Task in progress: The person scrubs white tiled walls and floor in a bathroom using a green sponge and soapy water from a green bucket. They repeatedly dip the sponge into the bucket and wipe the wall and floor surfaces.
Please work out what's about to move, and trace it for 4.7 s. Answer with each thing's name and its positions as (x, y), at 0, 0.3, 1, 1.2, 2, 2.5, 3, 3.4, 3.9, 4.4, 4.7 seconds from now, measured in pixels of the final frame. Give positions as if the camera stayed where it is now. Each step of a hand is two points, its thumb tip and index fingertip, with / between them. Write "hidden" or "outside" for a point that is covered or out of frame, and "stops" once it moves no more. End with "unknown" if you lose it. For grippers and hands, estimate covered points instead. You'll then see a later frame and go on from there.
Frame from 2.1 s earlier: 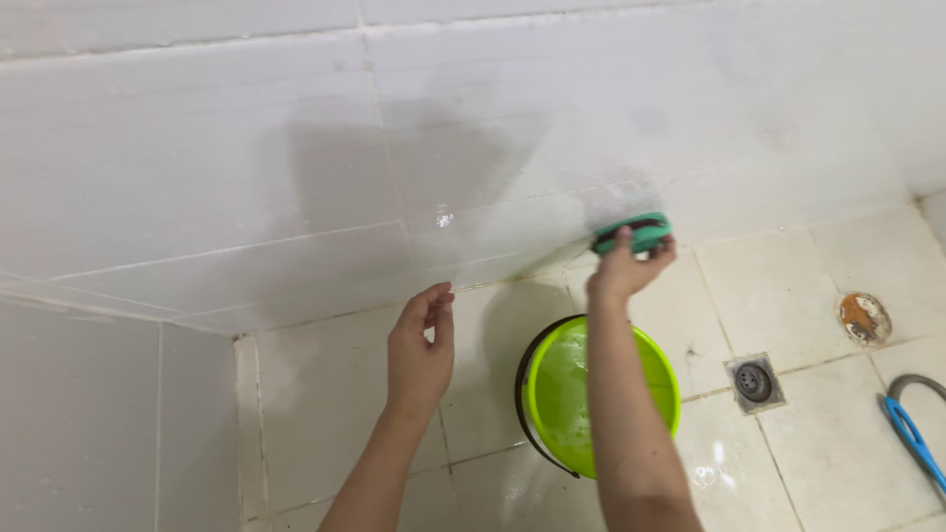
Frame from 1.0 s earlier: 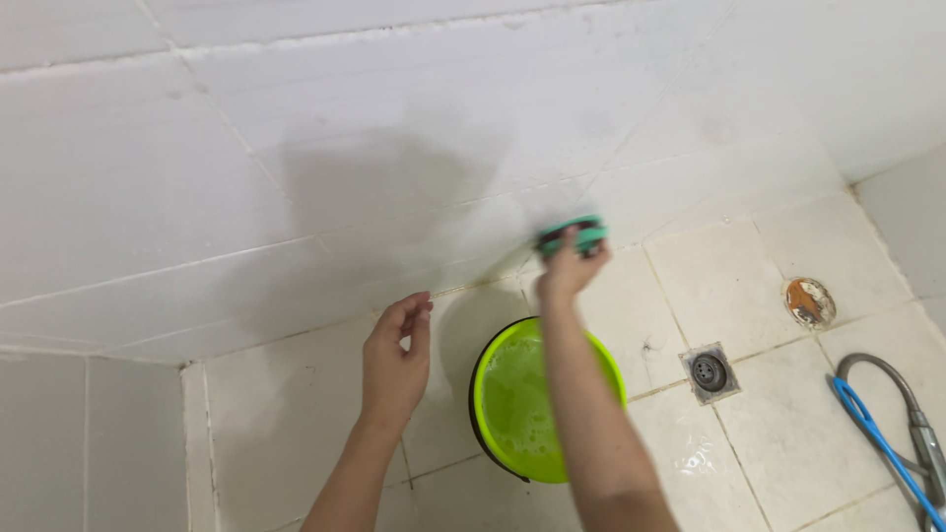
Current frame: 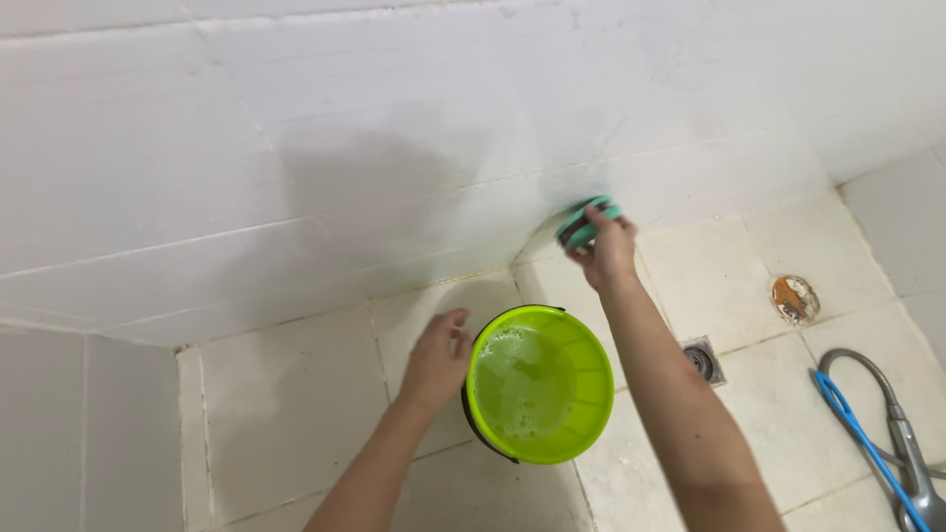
green scrubbing sponge: (588, 222) (555, 276) (544, 333) (512, 337) (382, 361) (331, 380) (328, 438) (344, 352) (416, 274) (471, 263) (389, 289)
lime green plastic bucket: (540, 384) (549, 374) (545, 371) (512, 370) (330, 415) (282, 437) (255, 453) stops
left hand: (470, 333)/(466, 310) (486, 355)/(482, 318) (476, 347)/(487, 301) (439, 341)/(455, 298) (269, 392)/(282, 345) (250, 388)/(245, 372) (288, 363)/(289, 352) (304, 355)/(298, 336) (312, 347)/(309, 332) (297, 356)/(298, 340) (319, 351)/(317, 335)
right hand: (589, 207)/(602, 209) (556, 267)/(557, 252) (532, 340)/(541, 306) (500, 347)/(509, 311) (374, 380)/(375, 334) (342, 406)/(314, 376) (296, 425)/(291, 413) (342, 341)/(329, 322) (434, 301)/(401, 296) (485, 289)/(452, 284) (400, 319)/(369, 309)

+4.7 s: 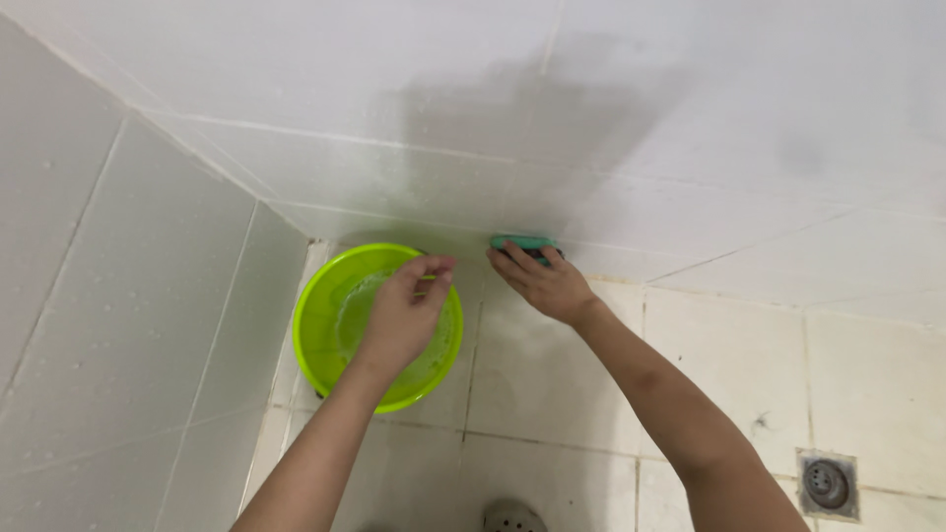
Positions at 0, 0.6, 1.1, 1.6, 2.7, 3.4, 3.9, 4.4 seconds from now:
green scrubbing sponge: (525, 247) (620, 272) (521, 270) (599, 279) (650, 291) (630, 292) (553, 287) (674, 298)
left hand: (446, 277)/(449, 262) (407, 292)/(412, 279) (425, 298)/(429, 284) (403, 301)/(408, 287) (417, 308)/(423, 293) (440, 309)/(446, 294) (450, 313)/(457, 299) (464, 310)/(470, 297)
right hand: (523, 280)/(499, 258) (625, 302)/(602, 287) (526, 303)/(509, 290) (599, 305)/(582, 291) (630, 307)/(651, 284) (615, 309)/(632, 281) (538, 302)/(554, 276) (663, 309)/(695, 292)

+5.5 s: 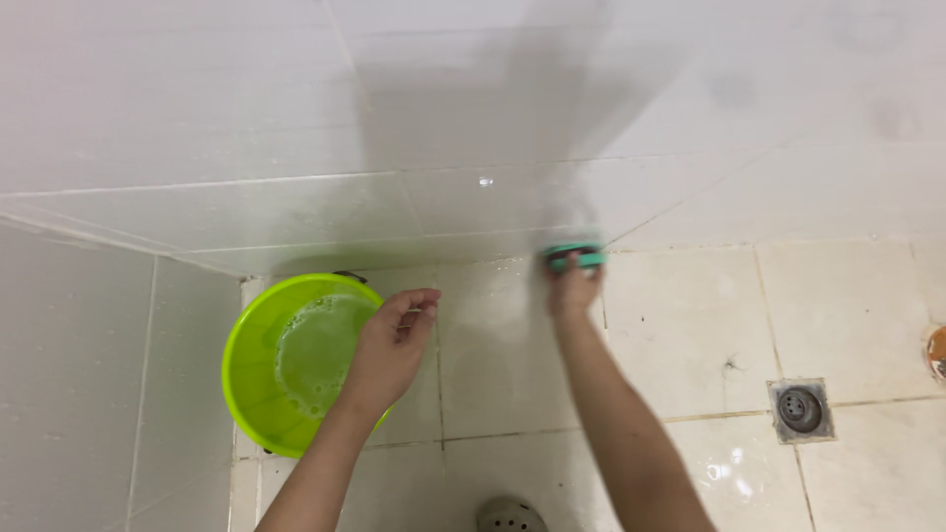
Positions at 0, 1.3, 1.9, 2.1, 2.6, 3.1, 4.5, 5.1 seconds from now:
green scrubbing sponge: (573, 257) (648, 236) (582, 232) (638, 230) (516, 252) (491, 287) (664, 261) (543, 299)
right hand: (574, 252)/(597, 248) (651, 218)/(679, 235) (578, 221)/(613, 232) (638, 217)/(670, 233) (495, 261)/(529, 241) (503, 315)/(491, 293) (655, 288)/(667, 256) (555, 327)/(547, 299)

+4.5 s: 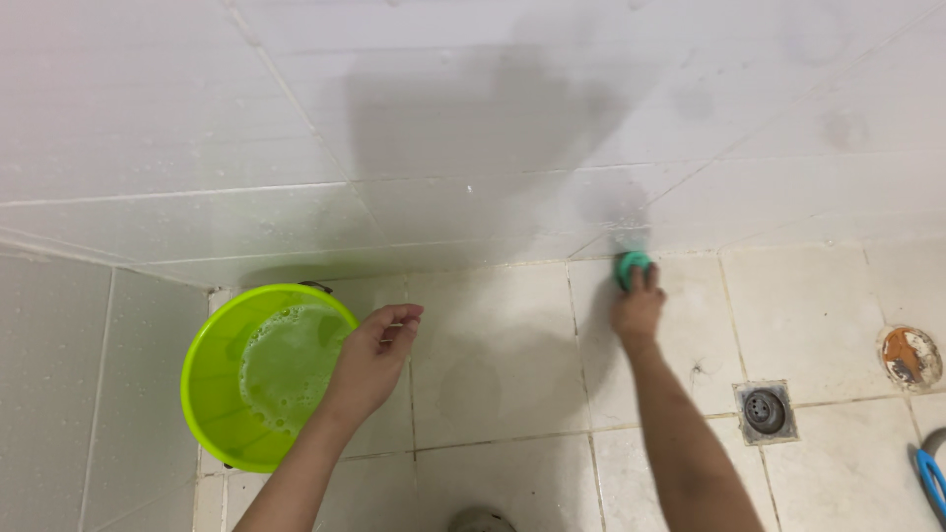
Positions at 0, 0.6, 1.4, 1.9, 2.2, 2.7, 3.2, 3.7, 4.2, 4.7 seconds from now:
green scrubbing sponge: (634, 270) (517, 310) (427, 335) (566, 290) (451, 295) (471, 332) (440, 316) (321, 363) (342, 381) (323, 392)
lime green plastic bucket: (276, 378) (276, 378) (276, 378) (276, 378) (276, 378) (276, 378) (261, 407) (215, 445) outside hidden
left hand: (411, 326)/(417, 313) (412, 333)/(418, 319) (382, 342)/(389, 330) (352, 343)/(361, 327) (349, 349)/(354, 333) (308, 339)/(312, 322) (267, 354)/(252, 327) (284, 393)/(260, 335) (275, 388)/(250, 333) (258, 384)/(234, 351)
right hand: (626, 297)/(637, 265) (530, 338)/(521, 310) (430, 365)/(425, 335) (554, 310)/(566, 286) (444, 317)/(453, 289) (464, 354)/(480, 322) (439, 315)/(442, 274) (342, 391)/(299, 354) (338, 399)/(329, 364) (325, 361)/(311, 388)

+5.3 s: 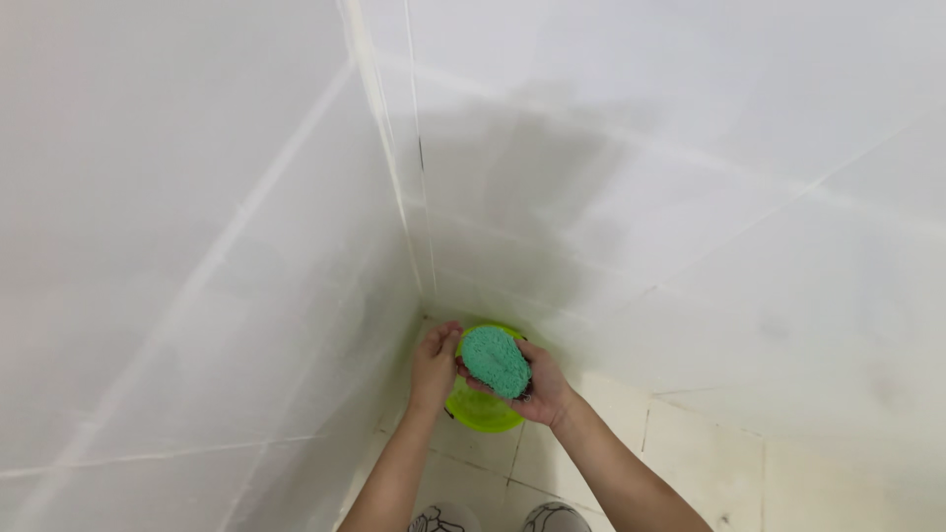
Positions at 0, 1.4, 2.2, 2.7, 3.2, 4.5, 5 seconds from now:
green scrubbing sponge: (495, 361) (531, 153) outside hidden outside outside outside
left hand: (454, 334)/(459, 327) (440, 191)/(456, 184) (434, 62)/(457, 64) outside outside outside outside
right hand: (512, 339)/(472, 342) (540, 145)/(512, 106) unknown

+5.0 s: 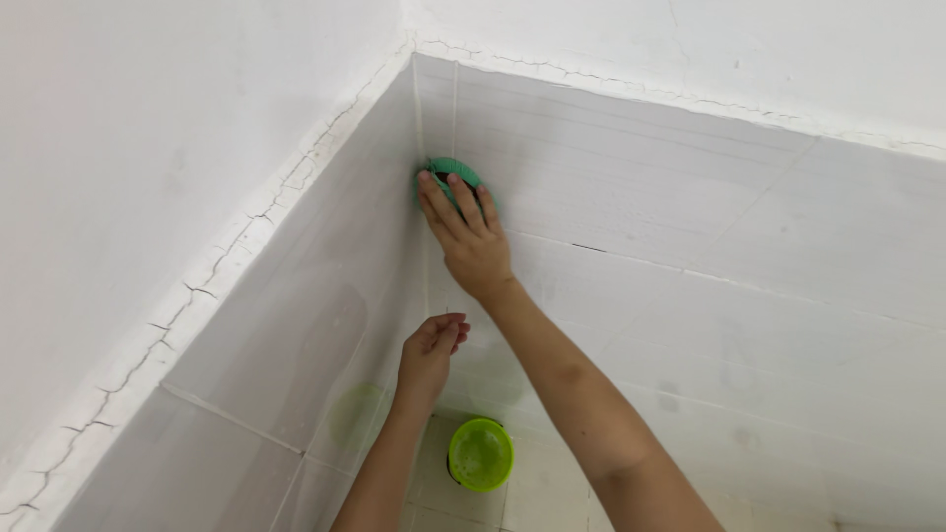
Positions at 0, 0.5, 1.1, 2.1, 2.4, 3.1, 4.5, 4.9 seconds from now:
green scrubbing sponge: (451, 185) (663, 190) (455, 139) (589, 240) (439, 268) (409, 201) (349, 309) (399, 290)
left hand: (453, 325)/(464, 318) (462, 318)/(472, 312) (455, 321)/(465, 314) (449, 344)/(458, 337) (433, 359)/(445, 352) (413, 383)/(424, 374) (338, 432)/(349, 417) (357, 415)/(367, 402)
right hand: (457, 218)/(424, 187) (641, 224)/(663, 178) (460, 183)/(427, 136) (563, 259)/(591, 234) (443, 299)/(419, 278) (420, 240)/(386, 210) (354, 344)/(330, 321) (405, 323)/(385, 302)

